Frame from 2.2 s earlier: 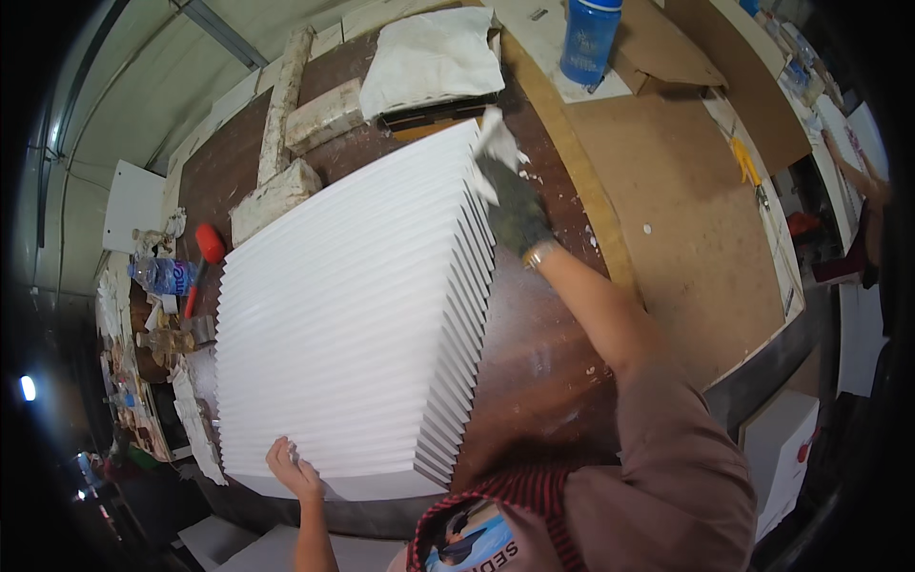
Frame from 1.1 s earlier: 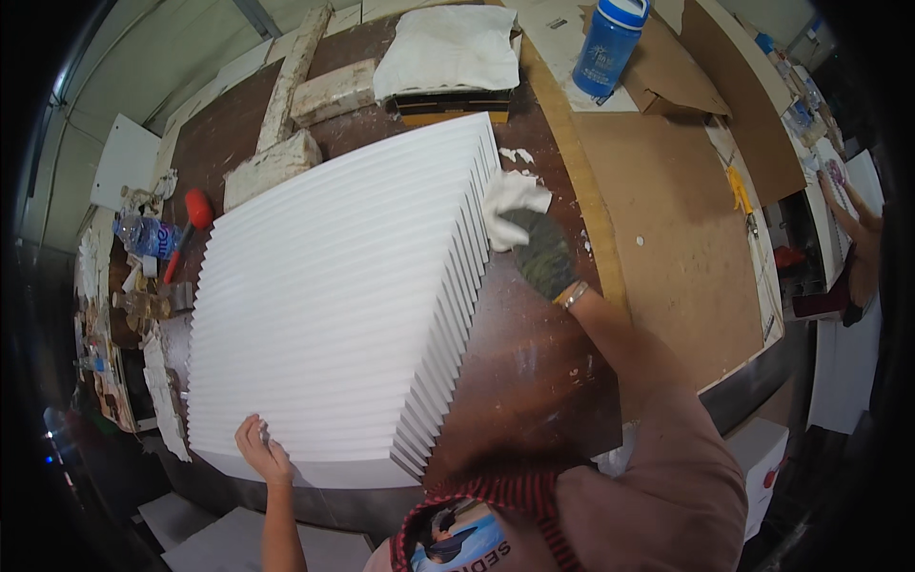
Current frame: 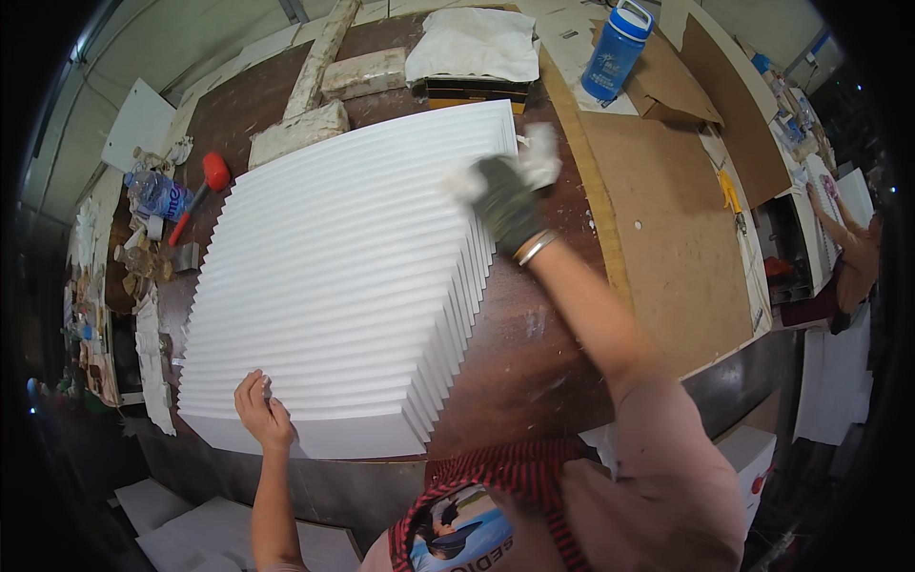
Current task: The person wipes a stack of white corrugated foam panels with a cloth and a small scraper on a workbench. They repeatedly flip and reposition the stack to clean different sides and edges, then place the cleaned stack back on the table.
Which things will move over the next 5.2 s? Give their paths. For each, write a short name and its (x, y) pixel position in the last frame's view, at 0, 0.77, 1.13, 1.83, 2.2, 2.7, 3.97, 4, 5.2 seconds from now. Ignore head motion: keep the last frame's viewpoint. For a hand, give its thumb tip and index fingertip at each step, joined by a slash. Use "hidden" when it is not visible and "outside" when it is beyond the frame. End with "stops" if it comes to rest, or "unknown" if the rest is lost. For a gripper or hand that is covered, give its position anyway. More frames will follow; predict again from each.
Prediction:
white wiping cloth: (518, 166) (409, 207) (527, 164) (402, 293) (302, 328) (343, 269) (411, 257) (411, 257) (533, 282)
small metal scraper: hidden hidden hidden hidden hidden hidden (165, 402) (162, 397) (436, 162)
left hand: (273, 399)/(265, 380) (274, 400)/(266, 379) (273, 400)/(266, 377) (281, 394)/(271, 375) (303, 384)/(275, 346) (326, 295)/(315, 254) (171, 396)/(164, 396) (165, 388)/(158, 389) (416, 166)/(428, 147)
right hand: (464, 186)/(479, 171) (413, 218)/(416, 188) (515, 172)/(507, 158) (346, 339)/(328, 310) (277, 401)/(280, 337) (429, 361)/(477, 321) (468, 278)/(504, 250) (460, 279)/(502, 252) (499, 280)/(503, 251)

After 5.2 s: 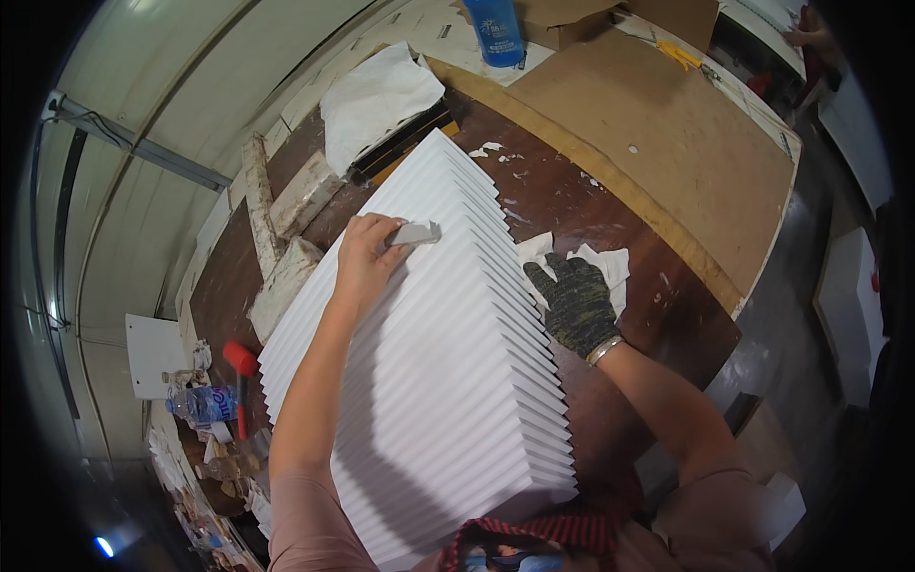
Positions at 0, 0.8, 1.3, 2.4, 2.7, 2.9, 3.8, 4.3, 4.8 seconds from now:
white wiping cloth: (579, 275) (577, 273) (578, 272) (581, 270) (585, 266) (584, 263) stops
small metal scraper: (415, 233) (451, 174) (407, 144) (461, 281) (462, 249) (402, 290) (317, 397) (278, 440) (297, 430)
left hand: (400, 250)/(398, 225) (431, 189)/(434, 168) (408, 169)/(405, 150) (445, 271)/(443, 246) (481, 254)/(464, 244) (433, 291)/(418, 286) (356, 379)/(334, 364) (311, 423)/(292, 415) (322, 411)/(306, 394)
right hand: (547, 297)/(532, 269) (545, 297)/(532, 270) (547, 298)/(532, 269) (549, 295)/(535, 266) (555, 293)/(539, 259) (557, 292)/(543, 258) (562, 287)/(544, 251) stops

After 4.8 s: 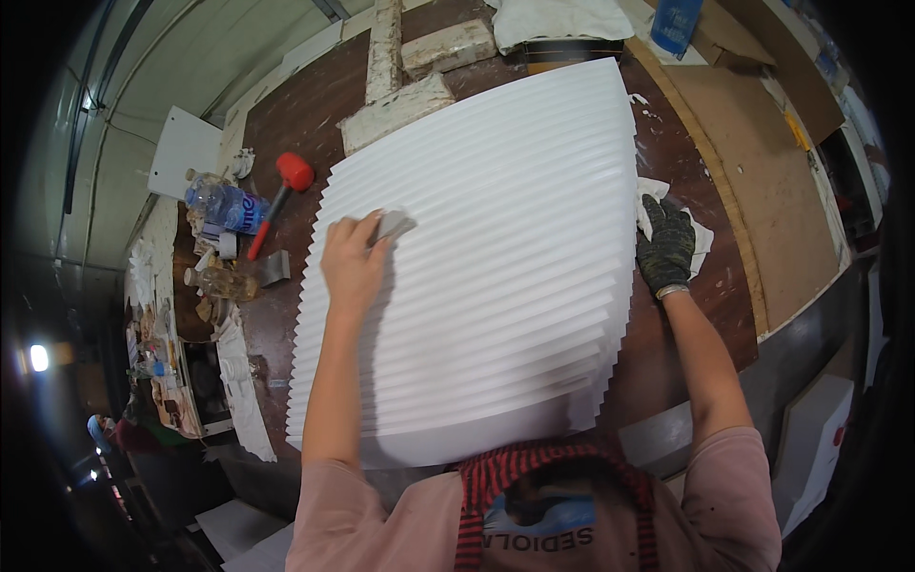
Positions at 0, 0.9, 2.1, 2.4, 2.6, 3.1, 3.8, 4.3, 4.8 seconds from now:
white wiping cloth: (672, 223) (671, 227) (670, 227) (679, 229) (674, 229) (704, 227) (718, 251) (650, 189) (616, 122)
small metal scraper: (395, 225) (462, 185) (456, 298) (278, 356) (236, 419) (235, 396) (224, 396) hidden hidden
left hand: (384, 240)/(377, 215) (427, 205)/(434, 180) (401, 298)/(424, 280) (277, 369)/(268, 353) (252, 409)/(244, 407) (255, 381)/(242, 381) (413, 388)/(399, 357) (424, 392)/(399, 360) (418, 401)/(395, 368)
right hand: (646, 235)/(648, 195) (644, 235)/(645, 199) (645, 232)/(642, 201) (650, 228)/(652, 199) (662, 242)/(659, 217) (697, 246)/(707, 214) (698, 267)/(704, 245) (638, 201)/(633, 186) (600, 120)/(596, 116)

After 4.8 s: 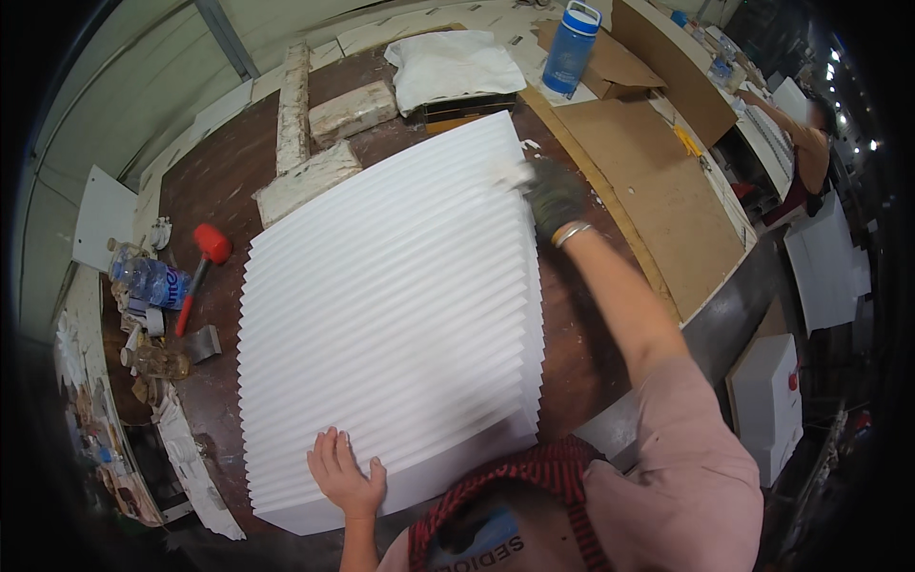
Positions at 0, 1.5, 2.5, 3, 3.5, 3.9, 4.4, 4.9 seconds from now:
stack of white panels: (397, 315) (397, 315) (397, 315) (397, 315) (397, 315) (397, 315) (397, 315) (407, 339)
white wiping cloth: (515, 177) (508, 179) (499, 124) (291, 208) (397, 213) (225, 315) (206, 389) (206, 389)
left hand: (371, 463)/(342, 437) (493, 198)/(510, 186) (472, 138)/(479, 123) (274, 253)/(282, 231) (409, 219)/(409, 188) (225, 323)/(221, 308) (244, 255)/(239, 249) (242, 288)/(243, 300)
right hand: (499, 178)/(495, 173) (515, 209)/(521, 188) (511, 211)/(523, 190) (514, 213)/(524, 191) (524, 210)/(529, 189) (533, 208)/(532, 190) (517, 132)/(525, 126) (531, 152)/(526, 139)

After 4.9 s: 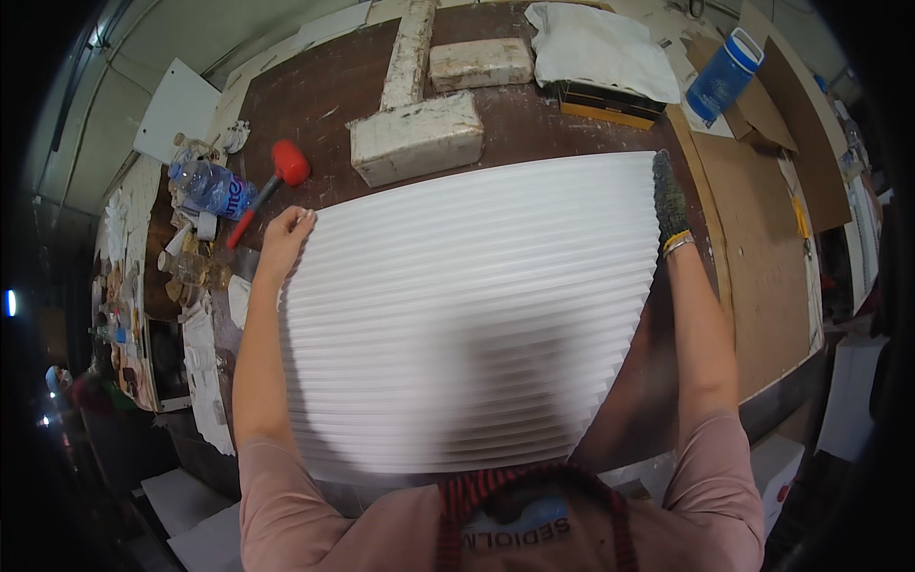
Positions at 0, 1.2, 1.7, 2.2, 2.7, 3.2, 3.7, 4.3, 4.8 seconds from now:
stack of white panels: (469, 312) (458, 360) (460, 361) (466, 367) (466, 370) (463, 364) (468, 360) stops
left hand: (312, 216)/(310, 229) (206, 410)/(240, 398) (231, 428)/(272, 408) (235, 408)/(267, 377) (228, 347)/(255, 323) (253, 302)/(272, 283) (265, 298)/(276, 278) (270, 301)/(282, 286) (264, 277)/(272, 273)
right hand: (657, 167)/(655, 151) (661, 271)/(638, 257) (430, 430)/(432, 391) (650, 297)/(655, 273) (672, 283)/(668, 264) (650, 290)/(640, 268) (640, 281)/(630, 260) (688, 327)/(660, 302) (644, 478)/(645, 450)

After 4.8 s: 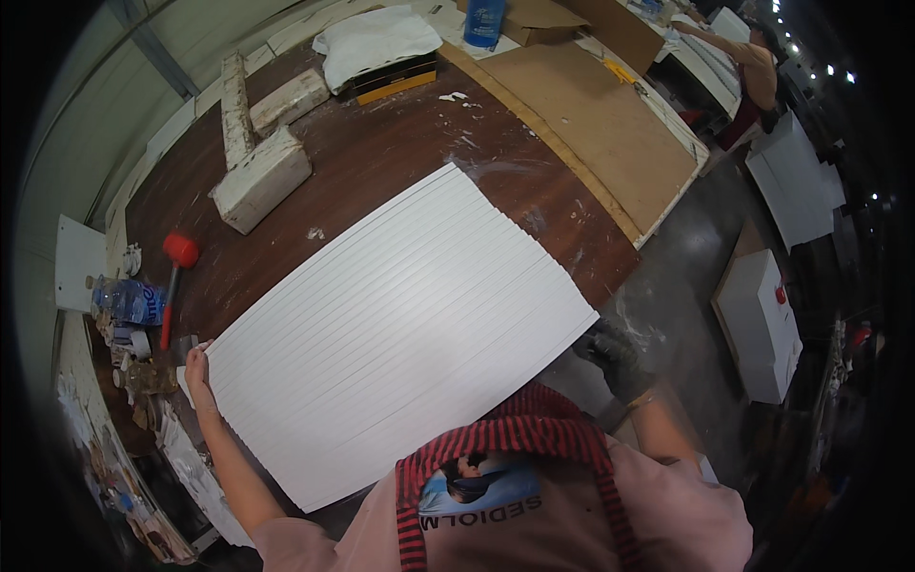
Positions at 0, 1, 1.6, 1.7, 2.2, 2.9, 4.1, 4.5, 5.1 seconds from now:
stack of white panels: (393, 332) (369, 343) (346, 363) (346, 370) (363, 366) (456, 263) (420, 257) stops
left hand: (199, 354)/(204, 348) (262, 464)/(265, 467) (349, 534)/(357, 535) (339, 535)/(350, 535) (333, 499)/(347, 488) (517, 388)/(527, 377) (247, 231)/(281, 214) (276, 170)/(300, 158) (289, 184)/(297, 163)
right hand: (597, 332)/(584, 314) (498, 305)/(490, 296) (381, 251)/(384, 245) (378, 252)/(376, 246) (462, 367)/(444, 326) (520, 183)/(503, 176) (644, 221)/(628, 203) (645, 225)/(630, 208) (640, 219)/(626, 202)

